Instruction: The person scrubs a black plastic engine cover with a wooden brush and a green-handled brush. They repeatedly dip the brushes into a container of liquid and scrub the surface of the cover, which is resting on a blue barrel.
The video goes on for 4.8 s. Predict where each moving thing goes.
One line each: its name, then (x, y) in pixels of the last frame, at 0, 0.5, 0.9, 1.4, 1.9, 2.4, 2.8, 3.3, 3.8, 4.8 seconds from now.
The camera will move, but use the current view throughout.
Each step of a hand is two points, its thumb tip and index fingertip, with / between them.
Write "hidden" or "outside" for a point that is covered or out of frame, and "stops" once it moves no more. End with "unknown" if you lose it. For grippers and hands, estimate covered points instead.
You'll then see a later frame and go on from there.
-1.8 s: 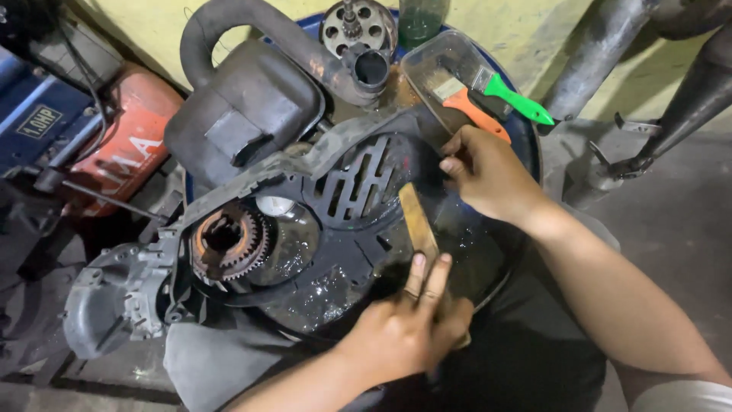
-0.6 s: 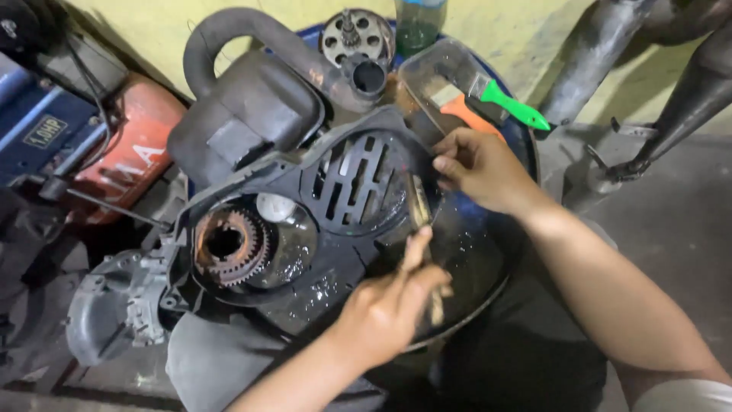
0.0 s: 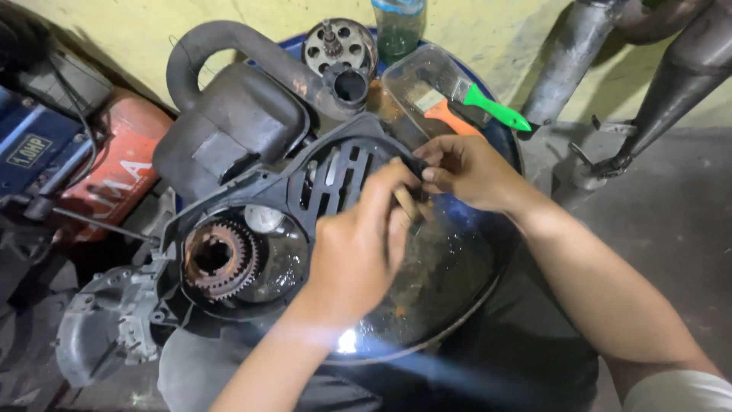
wooden scrub brush: (405, 201) (397, 190) (410, 198) (419, 216) (444, 272) (449, 283) (436, 264) (433, 261) (440, 281) (440, 279)
left hand: (403, 204)/(405, 172) (399, 197)/(398, 159) (407, 208)/(409, 168) (410, 228)/(417, 185) (462, 313)/(478, 296) (469, 331)/(487, 313) (455, 304)/(473, 293) (454, 304)/(471, 291) (481, 344)/(479, 318) (469, 330)/(473, 313)

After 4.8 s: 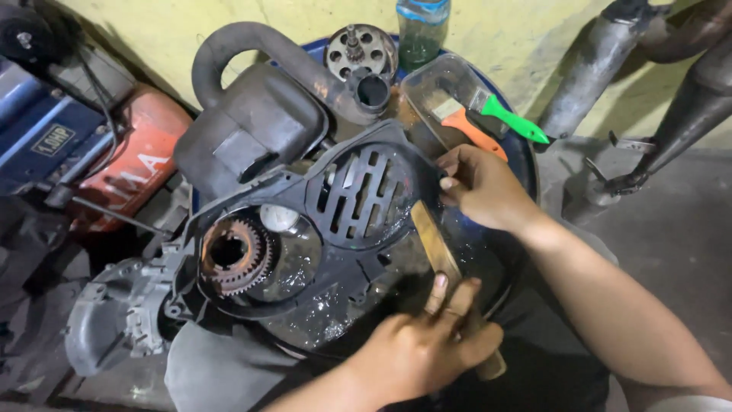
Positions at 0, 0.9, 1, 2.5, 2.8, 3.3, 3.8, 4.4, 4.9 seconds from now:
wooden scrub brush: (455, 288) (459, 216) (429, 192) (428, 249) (449, 276) (438, 276) (449, 290) (388, 287) (330, 269)
left hand: (484, 340)/(488, 323) (449, 228)/(457, 221) (432, 199)/(432, 166) (422, 270)/(440, 243) (464, 304)/(473, 288) (452, 311)/(458, 299) (480, 357)/(485, 325) (393, 333)/(391, 320) (316, 294)/(313, 277)
right hand: (448, 185)/(442, 172) (442, 186)/(445, 174) (441, 182)/(445, 176) (441, 190)/(429, 172) (441, 184)/(431, 170) (438, 183)/(432, 176) (440, 181)/(439, 175) (438, 182)/(436, 175) (429, 176)/(434, 177)

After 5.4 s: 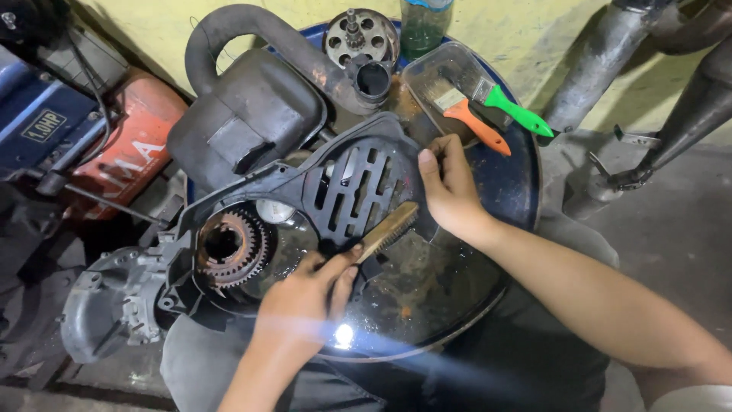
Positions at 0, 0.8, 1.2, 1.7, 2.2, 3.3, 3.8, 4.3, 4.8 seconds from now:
wooden scrub brush: (352, 254) (330, 275) (319, 275) (332, 252) (337, 223) (336, 262) (332, 265) (339, 265) (326, 273)
left hand: (349, 275)/(356, 254) (316, 292)/(321, 282) (307, 294)/(311, 288) (328, 268)/(332, 238) (333, 235)/(336, 218) (331, 277)/(329, 263) (322, 283)/(321, 270) (319, 291)/(335, 265) (310, 298)/(317, 286)
right hand: (424, 156)/(428, 155) (426, 161)/(432, 159) (426, 159)/(433, 157) (423, 159)/(428, 161) (440, 172)/(435, 170) (428, 170)/(430, 166) (422, 161)/(411, 147) (428, 168)/(413, 147) (428, 167)/(417, 147)

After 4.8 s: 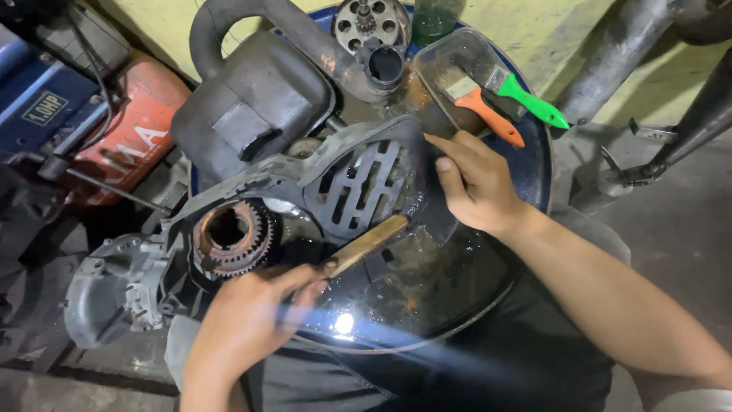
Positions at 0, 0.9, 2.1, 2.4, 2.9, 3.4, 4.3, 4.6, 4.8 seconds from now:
wooden scrub brush: (328, 269) (357, 264) (361, 259) (363, 255) (395, 271) (405, 282) (456, 274) (448, 264) (458, 275)
left hand: (311, 295)/(318, 282) (339, 286)/(353, 266) (344, 283)/(355, 258) (350, 280)/(361, 253) (384, 303)/(383, 276) (401, 339)/(401, 286) (493, 310)/(486, 295) (470, 297)/(476, 283) (491, 316)/(489, 300)
right hand: (439, 162)/(427, 139) (450, 175)/(445, 162) (451, 172)/(445, 163) (452, 171)/(451, 164) stops

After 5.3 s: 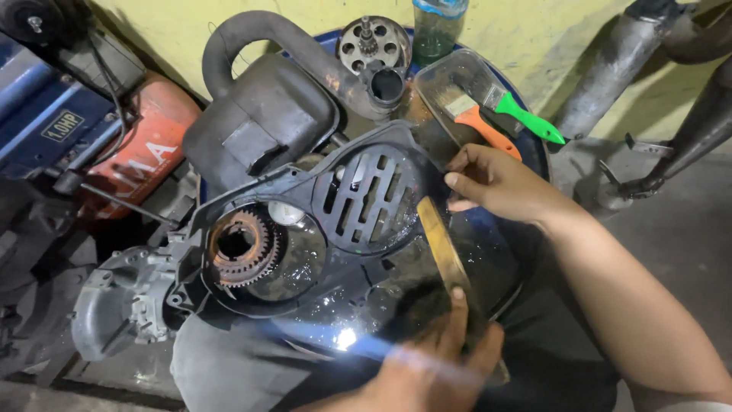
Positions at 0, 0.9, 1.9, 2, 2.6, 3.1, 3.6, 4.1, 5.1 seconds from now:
wooden scrub brush: (459, 290) (452, 285) (456, 259) (462, 265) (472, 273) (469, 274) (467, 261) (433, 267) (453, 282)
left hand: (475, 354)/(489, 322) (455, 323)/(487, 311) (459, 296)/(478, 281) (470, 310)/(487, 290) (483, 320)/(495, 307) (490, 313)/(486, 296) (478, 307)/(488, 298) (442, 307)/(444, 296) (464, 334)/(475, 315)

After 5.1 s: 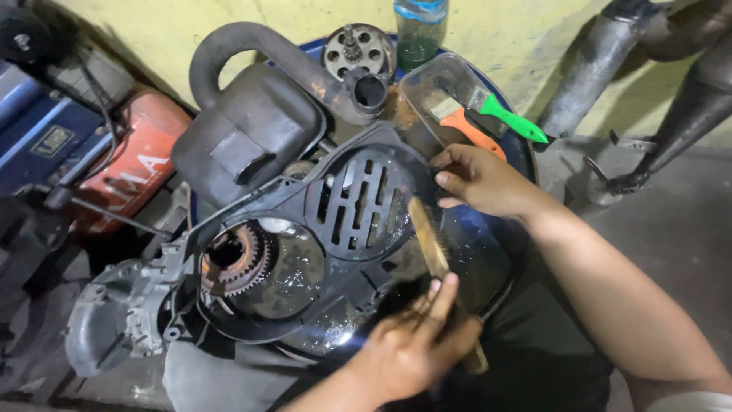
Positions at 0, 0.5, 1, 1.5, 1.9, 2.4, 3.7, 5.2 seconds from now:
wooden scrub brush: (445, 283) (448, 278) (450, 294) (447, 292) (451, 296) (447, 307) (452, 299) (440, 294)
left hand: (457, 334)/(467, 314) (450, 313)/(474, 308) (467, 350)/(477, 328) (464, 357)/(486, 335) (474, 358)/(486, 348) (469, 355)/(486, 354) (474, 350)/(480, 349) (461, 337)/(475, 322)

